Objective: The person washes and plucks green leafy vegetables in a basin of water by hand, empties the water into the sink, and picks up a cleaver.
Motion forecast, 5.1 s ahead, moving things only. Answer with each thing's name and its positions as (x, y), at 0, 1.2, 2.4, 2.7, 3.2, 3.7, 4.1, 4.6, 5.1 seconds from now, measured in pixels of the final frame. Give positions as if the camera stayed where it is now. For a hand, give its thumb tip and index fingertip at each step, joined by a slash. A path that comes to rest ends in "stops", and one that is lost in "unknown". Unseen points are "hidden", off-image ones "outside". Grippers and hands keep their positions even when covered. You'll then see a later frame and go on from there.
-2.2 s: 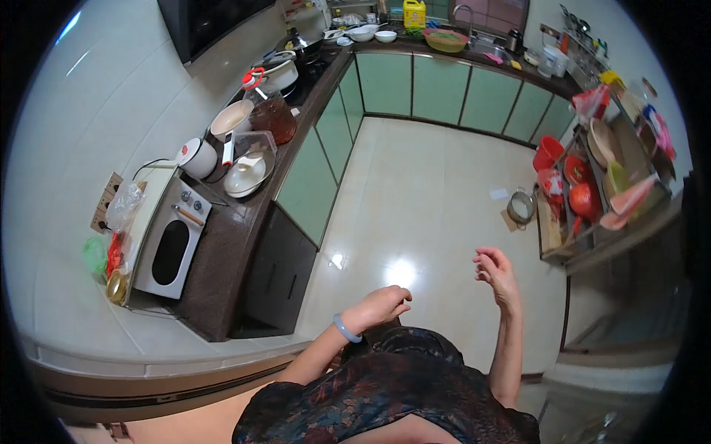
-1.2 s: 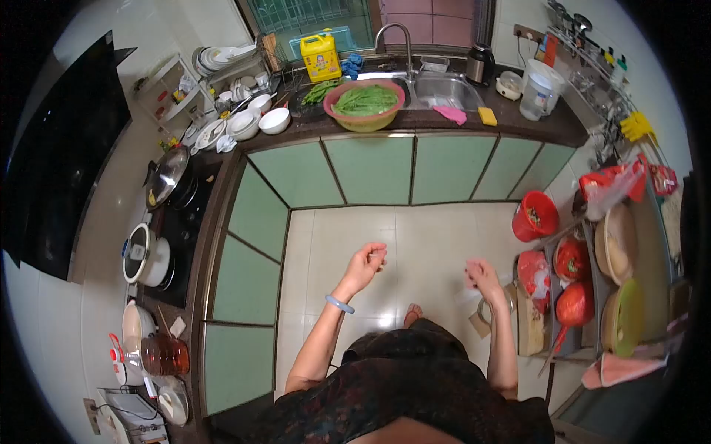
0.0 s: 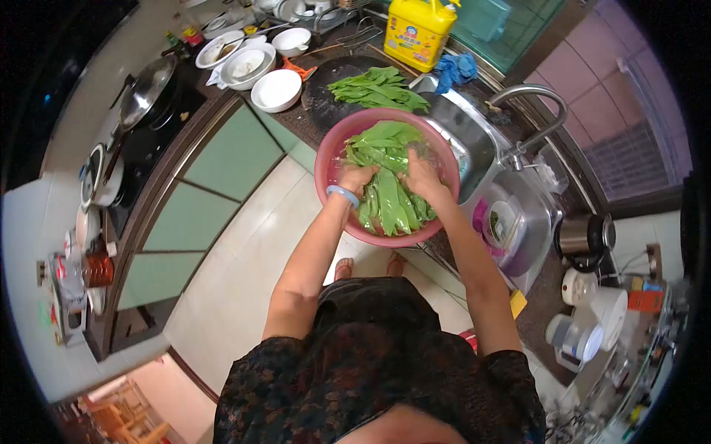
bunch of green leafy vegetables: (388, 180) (385, 188) (396, 206) (394, 196) (395, 185) (397, 194) (398, 197) (405, 189) (405, 189)
handful of long green leaves: hidden hidden hidden hidden hidden hidden hidden (389, 152) (403, 142)
left hand: (379, 163)/(375, 160) (349, 164)/(368, 164) (368, 159)/(352, 163) (348, 171)/(360, 170) (370, 174)/(386, 170) (394, 185)/(394, 181) (393, 189)/(393, 189) (383, 132)/(379, 132) (387, 123)/(385, 121)
right hand: (397, 176)/(409, 154) (374, 182)/(382, 176) (388, 167)/(392, 166) (401, 155)/(402, 155) (377, 192)/(387, 175) (395, 158)/(404, 149) (366, 154)/(366, 150) (382, 144)/(381, 145) (398, 130)/(394, 138)

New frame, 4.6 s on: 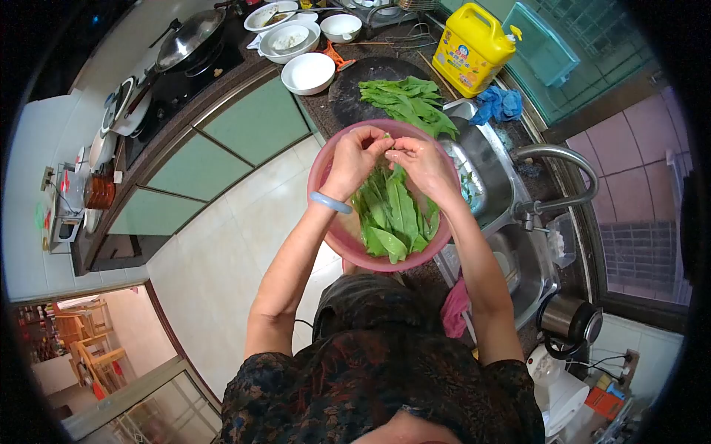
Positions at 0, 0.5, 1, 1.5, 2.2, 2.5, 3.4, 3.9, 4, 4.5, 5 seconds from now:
handful of long green leaves: (393, 164) (407, 159) (399, 160) (400, 167) (429, 153) (407, 166) (555, 174) (421, 234) (417, 229) (427, 202) (427, 185)
left hand: (391, 142)/(388, 140) (394, 134)/(394, 130) (384, 129)/(391, 138) (401, 140)/(401, 142) (410, 124)/(405, 124) (401, 142)/(403, 144) (346, 166)/(348, 153) (545, 130)/(535, 114) (552, 154)/(546, 135) (434, 168)/(422, 160) (403, 162)/(403, 150)
right hand: (388, 153)/(388, 154) (405, 145)/(399, 152) (403, 152)/(401, 158) (402, 154)/(406, 153) (414, 132)/(414, 130) (405, 128)/(402, 129) (655, 118)/(652, 119) (439, 176)/(446, 170) (437, 176)/(444, 170) (425, 180)/(432, 176) (417, 177)/(429, 162)

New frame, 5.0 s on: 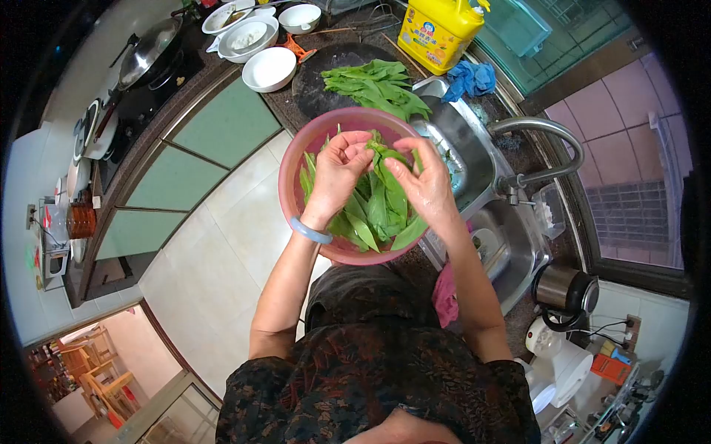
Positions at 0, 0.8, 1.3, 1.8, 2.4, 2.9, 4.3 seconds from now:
handful of long green leaves: (400, 172) (402, 185) (399, 196) (398, 176) (429, 160) (397, 196) (397, 185)
left hand: (372, 151)/(371, 137) (380, 157)/(378, 147) (382, 154)/(379, 150) (399, 163)/(395, 162) (401, 202)/(403, 206) (373, 173)/(360, 163) (387, 167)/(390, 166)
right hand: (387, 165)/(399, 148) (392, 172)/(396, 163) (385, 166)/(390, 156) (391, 139)/(398, 135) (456, 106)/(448, 110) (384, 147)/(389, 144) (385, 148)/(388, 141)

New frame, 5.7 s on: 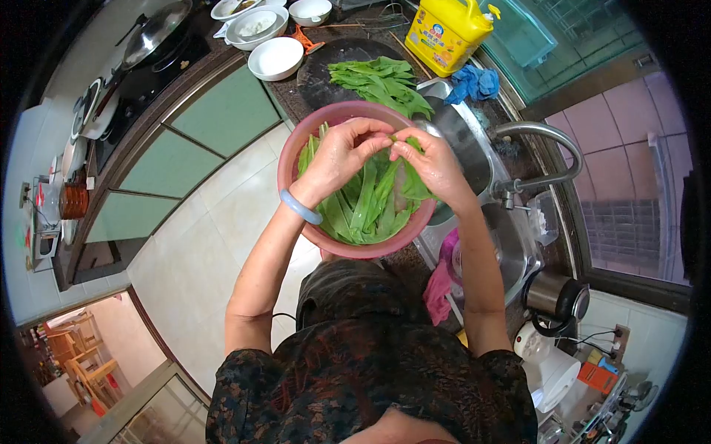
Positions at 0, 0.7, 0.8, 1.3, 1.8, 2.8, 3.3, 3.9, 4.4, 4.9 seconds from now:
handful of long green leaves: (412, 175) (437, 171) (440, 172) (482, 184) (509, 203) (402, 188) (404, 176) (405, 183) (396, 185) (396, 185)
left hand: (386, 141)/(388, 132) (421, 128)/(417, 126) (427, 127)/(426, 128) (426, 149)/(419, 153) (419, 144)/(415, 133) (379, 152)/(372, 143) (387, 184)/(374, 187) (383, 220)/(370, 212) (374, 158)/(366, 146) (369, 159)/(365, 159)
right hand: (397, 144)/(395, 144) (429, 136)/(430, 128) (433, 137)/(435, 130) (516, 140)/(504, 140) (563, 164)/(550, 161) (383, 146)/(382, 149) (415, 119)/(412, 121) (388, 136)/(395, 134) (378, 159)/(385, 150) (381, 164)/(385, 159)

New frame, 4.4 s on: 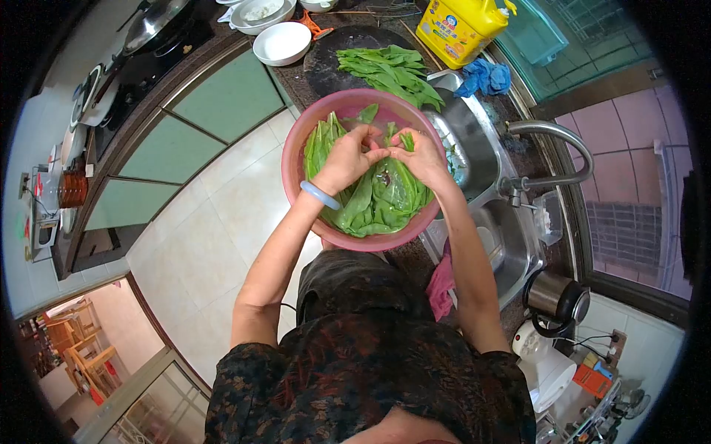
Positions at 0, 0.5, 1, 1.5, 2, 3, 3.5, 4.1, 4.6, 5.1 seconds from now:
handful of long green leaves: (404, 178) (405, 178) (413, 175) (494, 182) (424, 187) (413, 189) (416, 186) (414, 177) (465, 151) (543, 155)
left hand: (383, 149)/(375, 136) (378, 150)/(374, 150) (405, 131)/(406, 135) (396, 109)/(392, 111) (403, 127)/(416, 108) (383, 128)/(383, 137) (383, 137)/(380, 141) (386, 131)/(385, 135) (383, 151)/(380, 156) (380, 144)/(376, 143)
right hand: (387, 150)/(394, 141) (390, 156)/(394, 150) (404, 140)/(408, 141) (529, 140)/(519, 139) (402, 146)/(411, 137) (388, 148)/(391, 143) (389, 146)/(392, 139) (389, 139)/(394, 133) (511, 117)/(505, 115) (607, 122)/(594, 112)

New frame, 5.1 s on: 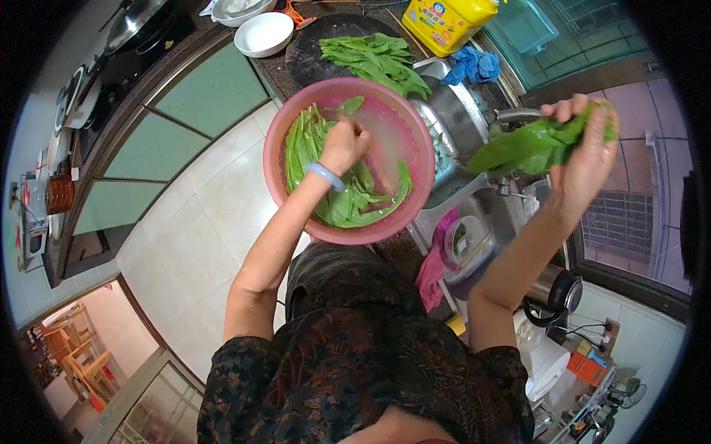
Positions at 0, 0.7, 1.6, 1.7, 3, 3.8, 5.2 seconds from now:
handful of long green leaves: (535, 144) (433, 169) (399, 177) (400, 178) (420, 172) (406, 183) (408, 184)
left hand: (364, 133)/(360, 132) (402, 192)/(394, 186) (371, 151)/(371, 157) (374, 157)/(374, 164) (392, 151)/(386, 149) (361, 138)/(359, 135) (372, 164)/(368, 169)
right hand: (603, 111)/(589, 101) (408, 99)/(409, 94) (365, 133)/(369, 129) (368, 131)/(370, 128) (412, 117)/(410, 110) (375, 136)/(379, 128) (378, 148)/(386, 144)

